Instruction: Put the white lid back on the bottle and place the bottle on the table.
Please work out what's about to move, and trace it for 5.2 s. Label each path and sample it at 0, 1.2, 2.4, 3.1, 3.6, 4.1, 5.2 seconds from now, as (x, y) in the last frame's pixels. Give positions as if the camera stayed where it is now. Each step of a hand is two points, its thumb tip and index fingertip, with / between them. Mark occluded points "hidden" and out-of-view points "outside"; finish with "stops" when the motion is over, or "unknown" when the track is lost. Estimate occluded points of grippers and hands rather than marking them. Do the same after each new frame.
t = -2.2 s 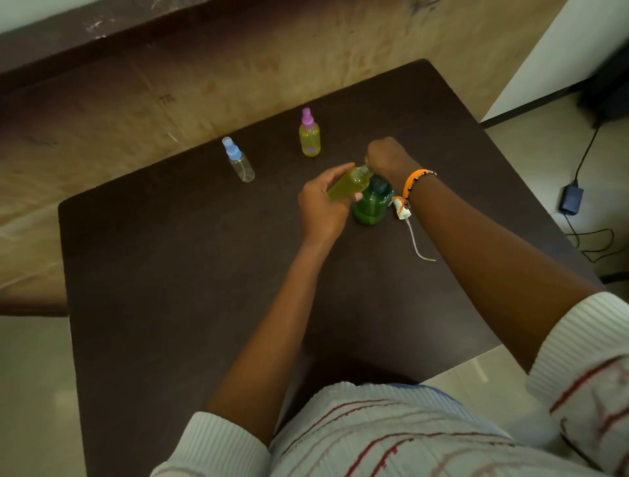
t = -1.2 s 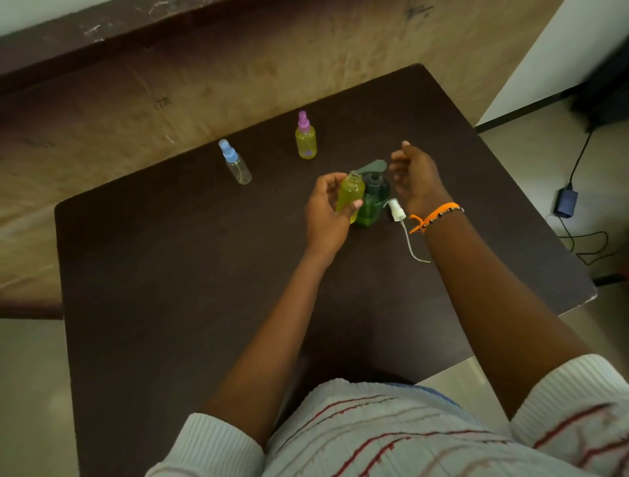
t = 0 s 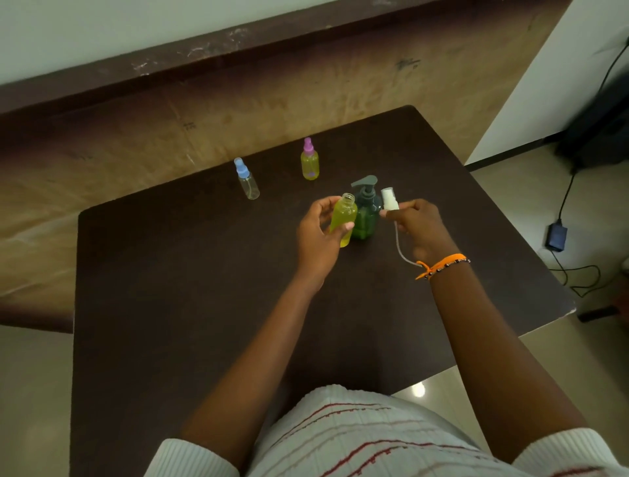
small clear bottle of yellow liquid: (343, 218) (311, 174) (295, 172) (293, 182) (292, 178) (296, 181) (287, 183)
white spray lid with tube: (389, 200) (364, 56) (295, 107) (305, 128) (296, 117) (293, 112) (290, 120)
left hand: (351, 223)/(340, 200) (322, 177)/(307, 143) (298, 167)/(289, 124) (301, 181)/(285, 137) (296, 177)/(273, 127) (299, 173)/(281, 124) (289, 179)/(240, 138)
right hand: (380, 213)/(394, 209) (349, 75)/(343, 61) (296, 134)/(273, 106) (290, 153)/(292, 140) (280, 139)/(289, 133) (278, 127)/(283, 113) (279, 141)/(278, 127)

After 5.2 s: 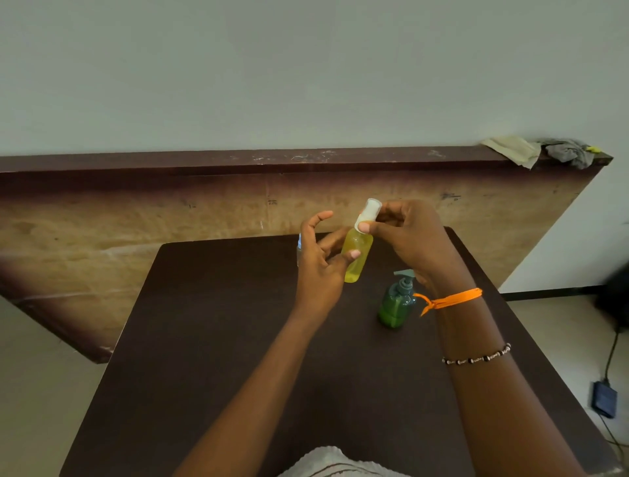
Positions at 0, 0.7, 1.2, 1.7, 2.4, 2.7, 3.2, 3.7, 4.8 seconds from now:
small clear bottle of yellow liquid: (356, 254) (355, 251) (355, 249) (356, 247) (346, 245) (350, 249) (354, 249) (353, 248) (345, 262)
white spray lid with tube: (369, 213) (361, 204) (361, 203) (366, 201) (352, 201) (353, 202) (360, 197) (367, 194) (360, 232)
left hand: (357, 252)/(333, 216) (357, 247)/(346, 211) (354, 243)/(335, 204) (357, 242)/(336, 205) (345, 237)/(320, 206) (349, 240)/(323, 203) (353, 233)/(335, 200) (352, 228)/(390, 249) (354, 261)/(352, 253)
right hand: (358, 225)/(359, 216) (353, 216)/(346, 197) (359, 216)/(351, 197) (347, 213)/(350, 204) (350, 198)/(346, 203) (349, 213)/(343, 189) (360, 208)/(348, 193) (368, 191)/(339, 180) (349, 244)/(346, 233)

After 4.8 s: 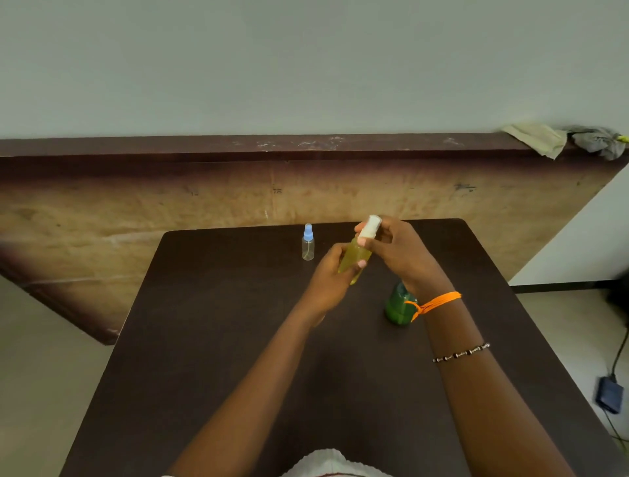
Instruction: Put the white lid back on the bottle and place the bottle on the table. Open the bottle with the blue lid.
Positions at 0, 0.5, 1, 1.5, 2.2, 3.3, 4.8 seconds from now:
small clear bottle of yellow liquid: (354, 259) (340, 241) stops
white spray lid with tube: (371, 228) (350, 227) (342, 228) stops
small clear plastic bottle: (308, 250) (308, 250) (308, 250) (308, 250) (306, 252) (353, 277) (359, 295)
blue spray lid with tube: (308, 232) (308, 232) (308, 232) (308, 232) (309, 238) (376, 257) (376, 246)
left hand: (363, 258)/(360, 249) (329, 260)/(323, 252) (319, 257)/(315, 251) (321, 258)/(316, 252) (290, 268)/(293, 259) (371, 284)/(357, 272) (379, 278)/(362, 257)
right hand: (358, 240)/(355, 229) (350, 237)/(348, 226) (345, 236)/(342, 229) (342, 234)/(345, 220) (308, 253)/(313, 244) (352, 251)/(367, 278) (363, 260)/(371, 225)

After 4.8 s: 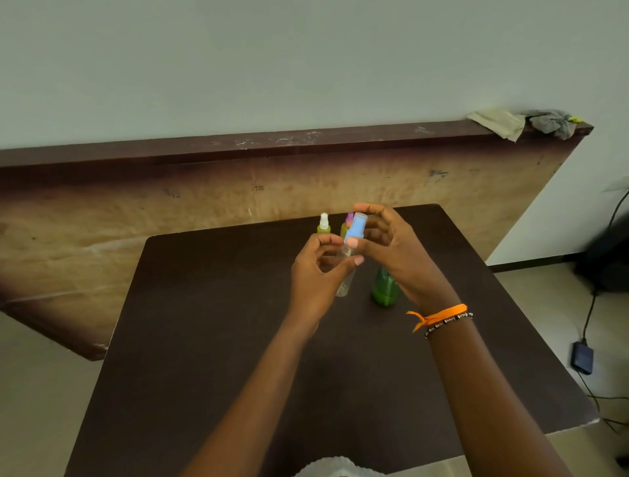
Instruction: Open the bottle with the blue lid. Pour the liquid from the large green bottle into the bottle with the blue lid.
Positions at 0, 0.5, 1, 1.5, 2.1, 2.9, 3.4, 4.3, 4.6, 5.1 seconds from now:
small clear plastic bottle: (345, 274) (350, 269) (345, 268) (350, 270) (346, 269) (365, 282) (365, 288) (371, 285) stops
blue spray lid with tube: (357, 227) (361, 223) (353, 224) (366, 219) (400, 192) (443, 219) (414, 292) (406, 293) (407, 292) (416, 290)
left hand: (362, 257)/(345, 240) (366, 252)/(351, 235) (360, 250)/(347, 233) (363, 255)/(353, 239) (358, 265)/(353, 250) (374, 274)/(368, 258) (371, 285)/(367, 271) (375, 280)/(372, 268) stops
right hand: (345, 242)/(351, 209) (351, 239)/(357, 208) (353, 238)/(353, 211) (365, 235)/(364, 210) (394, 206)/(403, 180) (436, 228)/(444, 212) (405, 302)/(416, 293) (403, 301)/(406, 304) (412, 292)/(410, 300) (416, 228)/(407, 235)

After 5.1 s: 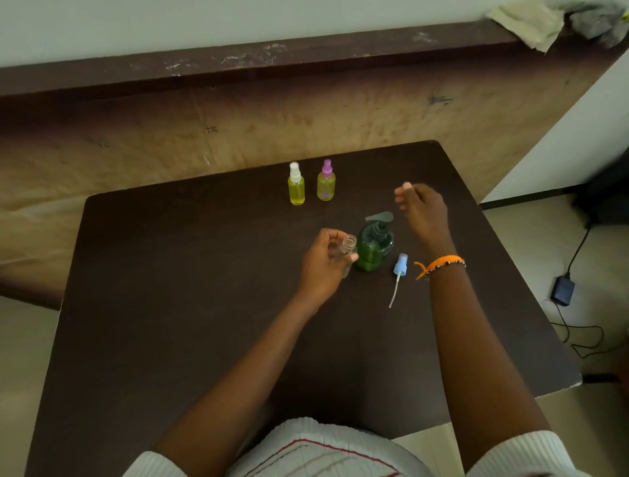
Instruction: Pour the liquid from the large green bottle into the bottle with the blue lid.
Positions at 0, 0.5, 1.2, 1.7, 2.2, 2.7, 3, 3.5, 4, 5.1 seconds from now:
small clear plastic bottle: (345, 256) (343, 254) (348, 254) (350, 241) (359, 229) stops
blue spray lid with tube: (401, 265) (398, 265) (388, 259) stops
left hand: (357, 253)/(347, 238) (354, 252)/(346, 238) (360, 255)/(350, 238) (366, 244)/(347, 221) (372, 238)/(350, 208) (370, 235)/(347, 201) stops
right hand: (406, 184)/(395, 191) (397, 266)/(403, 265) (407, 243)/(404, 239) (371, 185)/(358, 209) (374, 194)/(359, 214) (377, 194)/(364, 213) (375, 191)/(359, 214) (371, 197)/(359, 214) (371, 201)/(358, 213) (374, 197)/(363, 212)

